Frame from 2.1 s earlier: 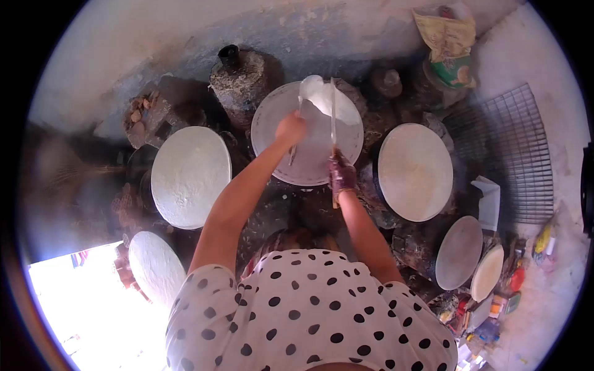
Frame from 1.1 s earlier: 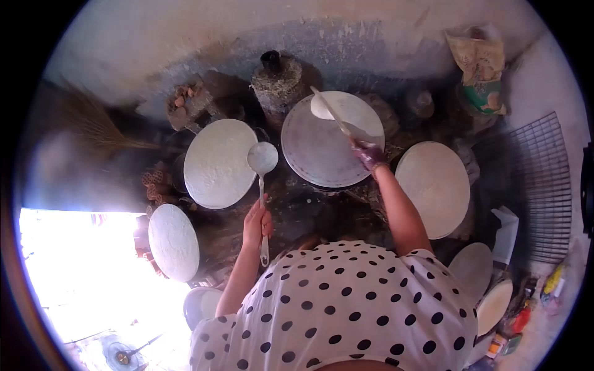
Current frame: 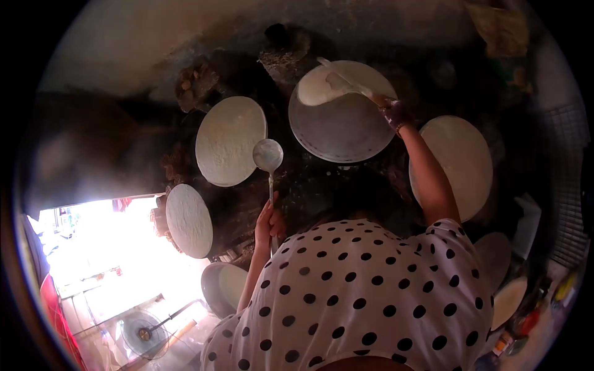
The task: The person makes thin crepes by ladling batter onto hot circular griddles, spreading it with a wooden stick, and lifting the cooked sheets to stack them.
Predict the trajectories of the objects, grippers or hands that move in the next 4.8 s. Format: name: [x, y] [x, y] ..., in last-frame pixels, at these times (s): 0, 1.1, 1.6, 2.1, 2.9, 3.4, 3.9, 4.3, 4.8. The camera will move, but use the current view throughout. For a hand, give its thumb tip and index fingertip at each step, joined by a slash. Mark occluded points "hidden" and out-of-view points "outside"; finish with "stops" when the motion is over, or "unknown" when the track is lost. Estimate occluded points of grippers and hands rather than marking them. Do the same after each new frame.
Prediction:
metal ladle: [271, 176] [267, 185] [272, 214] [263, 219] [244, 237] [256, 227] [270, 207] [267, 201] [274, 204]
flat wooden spreading stick: [360, 88] [347, 113] [350, 108] [312, 126] [367, 157] [376, 158] [381, 148] [381, 135] [371, 138]
left hand: [270, 206]/[276, 194] [271, 215]/[275, 201] [277, 243]/[279, 230] [264, 246]/[269, 234] [247, 262]/[252, 249] [256, 253]/[262, 242] [268, 236]/[274, 224] [266, 231]/[272, 219] [268, 233]/[276, 222]
right hand: [373, 112]/[374, 103] [378, 116]/[376, 110] [382, 118]/[382, 112] [329, 157]/[334, 163] [361, 178]/[362, 182] [378, 182]/[377, 190] [389, 172]/[385, 179] [383, 151]/[388, 143] [370, 150]/[372, 148]

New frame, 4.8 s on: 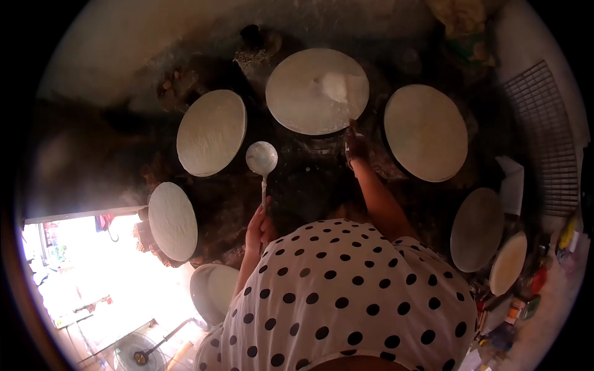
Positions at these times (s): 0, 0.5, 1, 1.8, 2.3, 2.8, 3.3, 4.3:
metal ladle: [265, 180] [277, 174] [295, 113] [280, 203] [225, 318] [255, 308] [222, 326] [235, 275]
flat wooden spreading stick: [351, 113] [349, 103] [330, 131] [369, 121] [239, 266] [254, 300] [243, 323] [278, 272]
left hand: [261, 212]/[268, 200] [270, 197]/[278, 189] [299, 120]/[304, 122] [274, 229]/[280, 217] [243, 330]/[240, 321] [262, 312]/[263, 310] [231, 330]/[229, 324] [241, 299]/[243, 287]
right hand: [352, 124]/[353, 124] [354, 116]/[355, 112] [339, 151]/[344, 148] [365, 154]/[370, 154] [271, 274]/[267, 265] [265, 299]/[261, 295] [259, 328]/[251, 319] [306, 296]/[303, 289]

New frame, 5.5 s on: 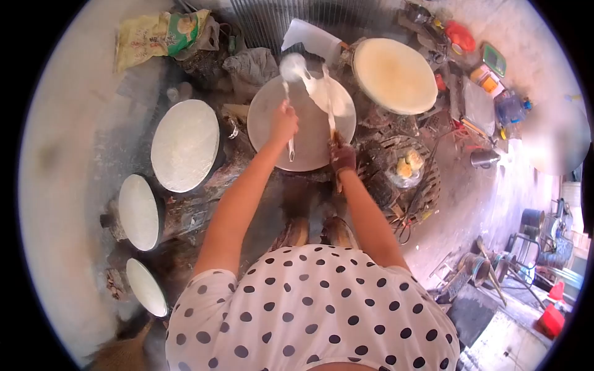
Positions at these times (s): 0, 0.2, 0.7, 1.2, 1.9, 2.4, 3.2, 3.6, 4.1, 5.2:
metal ladle: [286, 87] [241, 92] [217, 173] [218, 175] [240, 189] [236, 196] [236, 213] [241, 239] [219, 249] [206, 295]
flat wooden spreading stick: [331, 121] [343, 130] [330, 119] [336, 110] [305, 106] [295, 117] [301, 131] [312, 129] [342, 157] [307, 169]
left hand: [294, 110]/[293, 103] [251, 125]/[250, 111] [216, 198]/[223, 187] [218, 203]/[226, 192] [240, 214]/[246, 204] [239, 221]/[245, 211] [242, 236]/[247, 226] [250, 259]/[254, 250] [229, 273]/[222, 266] [218, 308]/[212, 303]
right hand: [336, 147]/[341, 139] [333, 158]/[341, 150] [324, 143]/[332, 139] [337, 137]/[343, 126] [322, 128]/[326, 120] [327, 133]/[325, 122] [337, 129]/[332, 121] [345, 129]/[338, 120] [335, 173]/[333, 166] [318, 183]/[320, 183]

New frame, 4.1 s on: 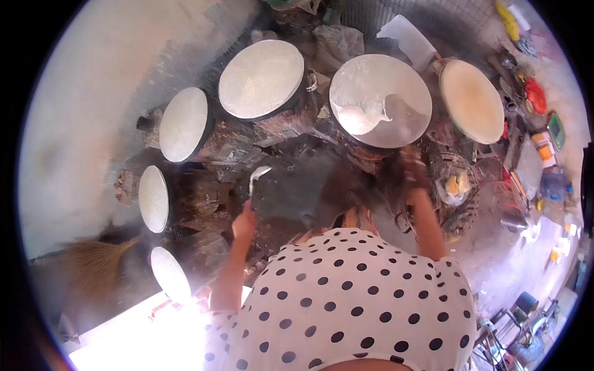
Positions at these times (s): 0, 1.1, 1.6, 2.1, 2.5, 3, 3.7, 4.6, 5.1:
metal ladle: [251, 185] [211, 230] [246, 199] [275, 170] [301, 165] [347, 134] [354, 119] [185, 258] [179, 280]
flat wooden spreading stick: [407, 148] [370, 146] [395, 145] [410, 127] [413, 131] [406, 132] [392, 137] [268, 123] [172, 182]
left hand: [251, 214]/[247, 203] [216, 248]/[213, 240] [250, 217]/[250, 210] [279, 197]/[279, 187] [297, 195]/[301, 185] [343, 149]/[347, 151] [344, 139]/[353, 136] [199, 277]/[200, 267] [188, 289]/[188, 282]
right hand: [395, 160]/[395, 153] [375, 163]/[376, 164] [398, 167]/[402, 167] [412, 147]/[414, 136] [401, 153]/[403, 143] [414, 166]/[416, 155] [398, 153]/[400, 145] [279, 152]/[286, 143] [184, 194]/[191, 190]

